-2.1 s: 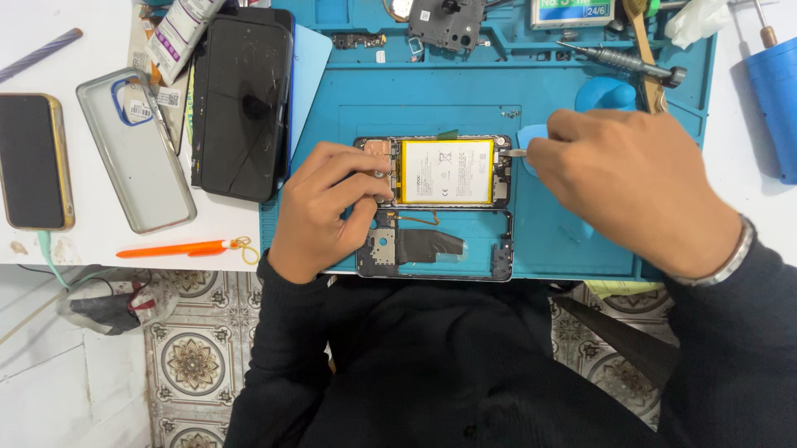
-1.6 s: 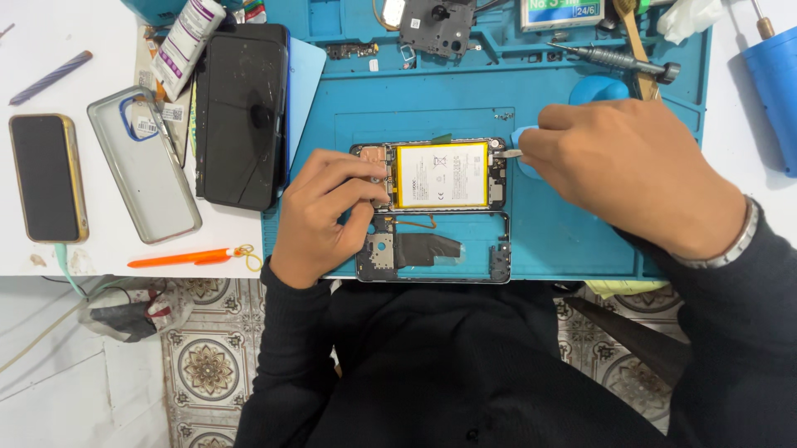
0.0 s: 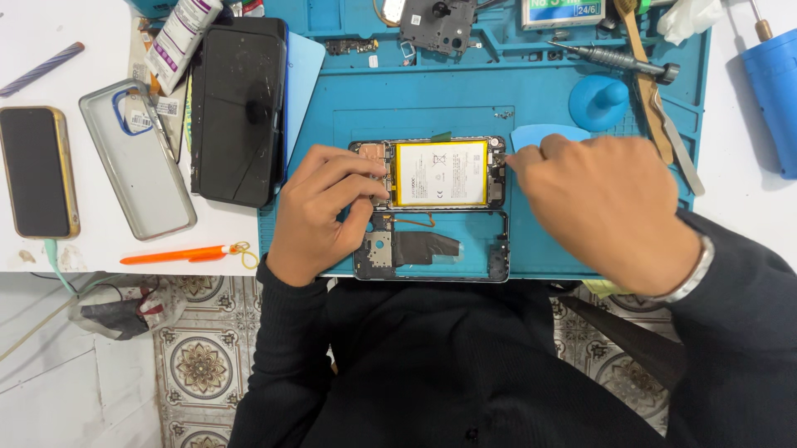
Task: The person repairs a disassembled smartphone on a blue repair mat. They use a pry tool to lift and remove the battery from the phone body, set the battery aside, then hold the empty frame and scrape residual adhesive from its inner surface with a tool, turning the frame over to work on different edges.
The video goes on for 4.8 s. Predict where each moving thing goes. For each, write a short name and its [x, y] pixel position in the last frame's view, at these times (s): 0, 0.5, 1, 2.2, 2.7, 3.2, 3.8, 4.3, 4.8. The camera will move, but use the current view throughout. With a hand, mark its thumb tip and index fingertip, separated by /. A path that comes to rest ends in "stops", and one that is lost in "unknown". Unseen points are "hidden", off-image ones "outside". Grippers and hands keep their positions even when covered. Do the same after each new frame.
blue-handled metal pry tool: [506, 158] [504, 153] [504, 152] [504, 154] [504, 154] [510, 140] [545, 180] [545, 174] [486, 116]
left hand: [365, 191]/[378, 191] [364, 190]/[377, 190] [364, 190]/[377, 190] [363, 192]/[378, 190] [366, 189]/[381, 187] [366, 191]/[378, 189] [366, 183]/[385, 161] [372, 186]/[391, 161] [392, 183]/[404, 153]
right hand: [522, 168]/[544, 167] [518, 159]/[549, 164] [518, 153]/[526, 143] [520, 156]/[527, 139] [517, 163]/[549, 160] [515, 153]/[541, 140] [524, 203]/[503, 165] [522, 198]/[511, 167] [522, 144]/[470, 130]

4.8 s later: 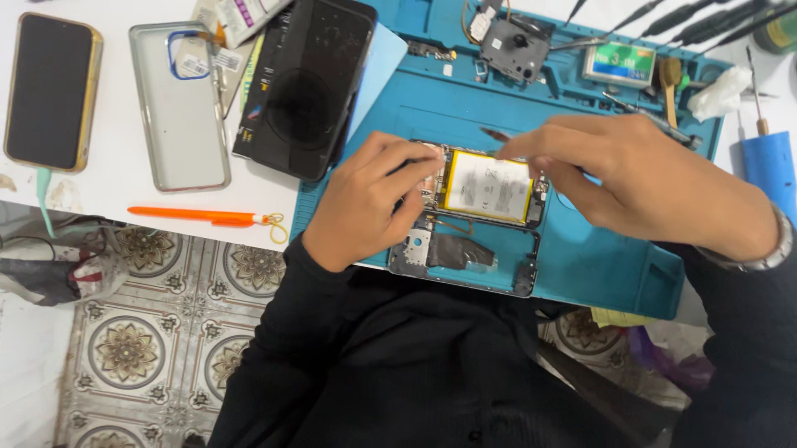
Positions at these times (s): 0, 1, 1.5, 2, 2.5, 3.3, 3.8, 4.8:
blue-handled metal pry tool: [523, 144] [451, 69] [437, 72] [419, 80] [428, 66] [425, 59] [431, 69] [442, 80]
left hand: [416, 188]/[435, 162] [415, 192]/[432, 167] [410, 194]/[429, 169] [404, 190]/[423, 169] [405, 193]/[428, 165] [415, 194]/[431, 151] [432, 233]/[440, 225] [544, 353]/[545, 361]
right hand: [549, 176]/[505, 153] [445, 92]/[438, 92] [433, 101]/[432, 103] [416, 102]/[430, 113] [425, 79]/[414, 89] [421, 71]/[414, 83] [432, 91]/[400, 70] [440, 99]/[413, 83]

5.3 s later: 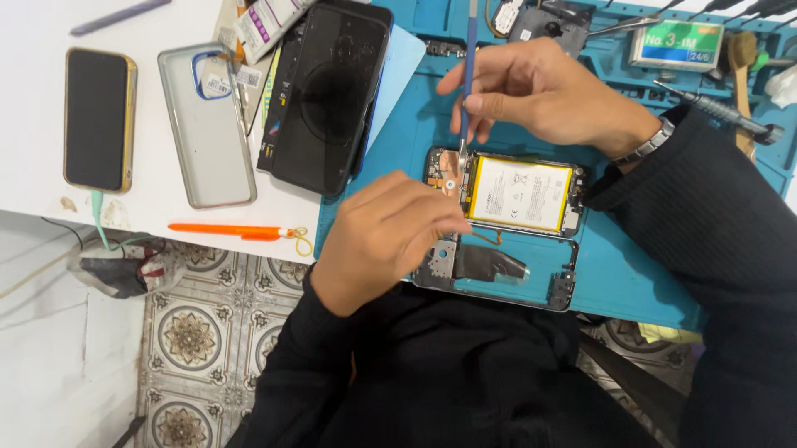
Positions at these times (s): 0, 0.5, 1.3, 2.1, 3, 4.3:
blue-handled metal pry tool: [468, 81] [459, 87] [443, 89] [437, 99] [426, 100] [431, 83]
left hand: [461, 226]/[456, 214] [443, 199]/[439, 189] [440, 192]/[433, 183] [434, 197]/[431, 186] [432, 199]/[431, 185] [436, 206]/[448, 184]
right hand: [471, 105]/[443, 97] [463, 115]/[438, 111] [445, 112]/[427, 113] [440, 123]/[430, 133] [427, 120]/[418, 125] [432, 101]/[420, 106]

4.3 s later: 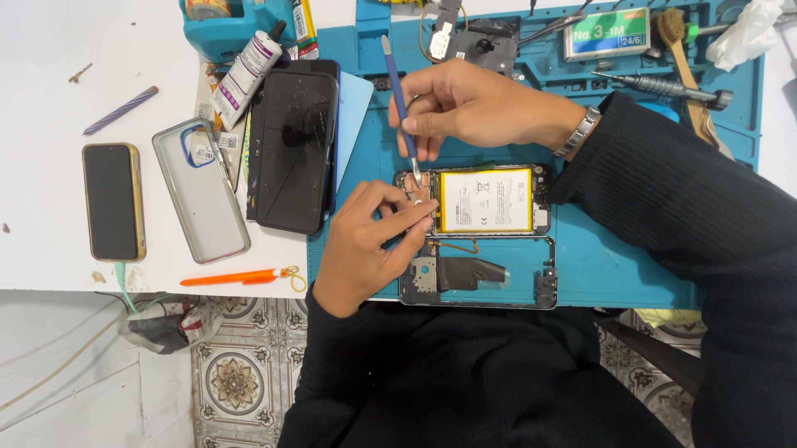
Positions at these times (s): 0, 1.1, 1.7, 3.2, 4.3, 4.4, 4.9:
blue-handled metal pry tool: [401, 109] [406, 136] [407, 141] [402, 100] hidden hidden hidden
left hand: [427, 223]/[433, 200] [427, 230]/[402, 240] [421, 230]/[393, 248] [434, 235]/[427, 219] [432, 241]/[432, 221] stops
right hand: [405, 126]/[396, 132] [416, 162]/[408, 168] [414, 167]/[413, 175] [403, 121]/[391, 127] outside/[532, 445] outside outside

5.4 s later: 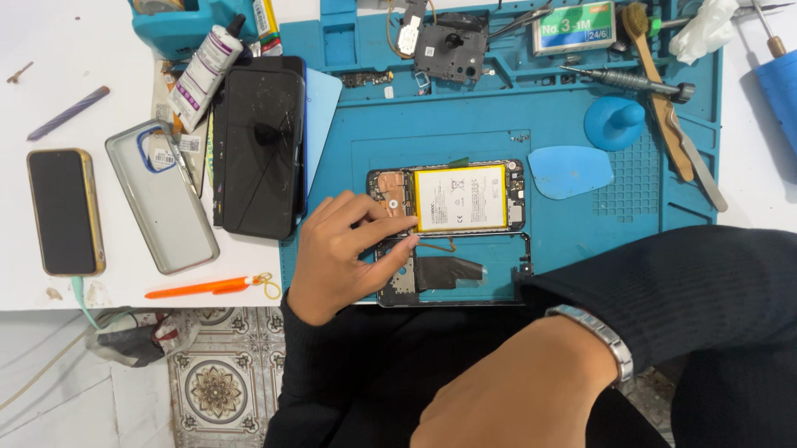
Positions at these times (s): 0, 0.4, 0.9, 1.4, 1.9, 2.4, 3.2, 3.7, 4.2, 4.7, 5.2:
blue-handled metal pry tool: hidden hidden [403, 124] [462, 140] [446, 180] [517, 77] [471, 191] [466, 175] [469, 173] [481, 145] [485, 133]
white battery with yellow edges: [461, 198] [461, 198] [461, 198] [461, 198] [456, 199] [502, 105] [521, 83] stops
opened smartphone body: [446, 199] [446, 199] [446, 199] [446, 199] [443, 200] [448, 198] [445, 199] [445, 196] [446, 194] [457, 170] [463, 159]
left hand: [411, 241]/[410, 221] [403, 240]/[402, 220] [416, 232]/[392, 188] [436, 239]/[393, 156] [447, 231]/[401, 156] [451, 239]/[396, 155] [453, 238]/[400, 157] [449, 237]/[395, 146] [399, 203]/[362, 149] [390, 199]/[349, 147] [418, 206]/[359, 144]
right hand: outside outside [420, 182]/[412, 139] [463, 172]/[474, 151] [475, 177]/[466, 159] [553, 67]/[553, 61] [480, 237]/[475, 157] [481, 234]/[475, 148] [479, 231]/[473, 144] [491, 212]/[487, 122] [499, 200]/[486, 117]

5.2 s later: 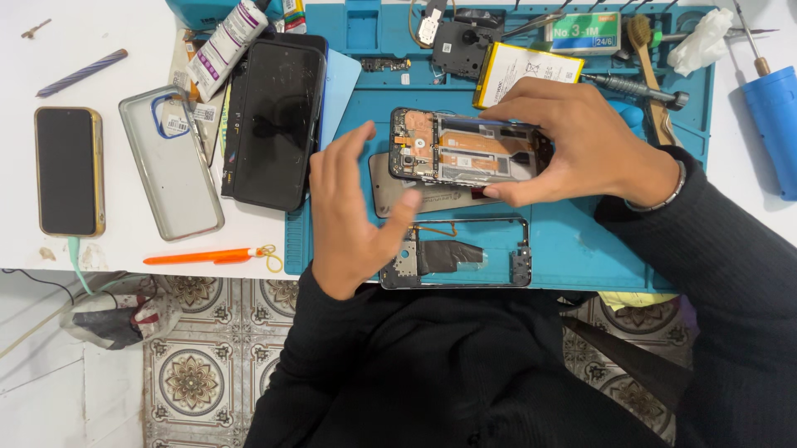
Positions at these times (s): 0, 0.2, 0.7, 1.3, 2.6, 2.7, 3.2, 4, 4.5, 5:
blue-handled metal pry tool: [488, 131] [486, 133] [459, 154] [437, 203] [477, 152] [473, 166] [451, 147] [478, 126] [492, 104] [458, 132]
opened smartphone body: [468, 149] [461, 157] [447, 174] [444, 171] [448, 174] [448, 173] [448, 175] [434, 163] [440, 145] [427, 161]
left hand: [420, 195]/[367, 130] [450, 219]/[384, 125] [441, 213]/[387, 137] [434, 214]/[402, 142] [433, 216]/[405, 147] [431, 217]/[403, 149] [433, 216]/[405, 147] [435, 213]/[340, 125] [438, 209]/[401, 157] [417, 184]/[385, 169]
right hand: [498, 196]/[490, 116] [492, 203]/[488, 116] [472, 212]/[468, 135] [457, 210]/[457, 192] [472, 171]/[479, 142] [474, 212]/[475, 168] [474, 164]/[485, 149] [480, 144]/[494, 130] [489, 123]/[506, 114] [469, 142]/[487, 133]

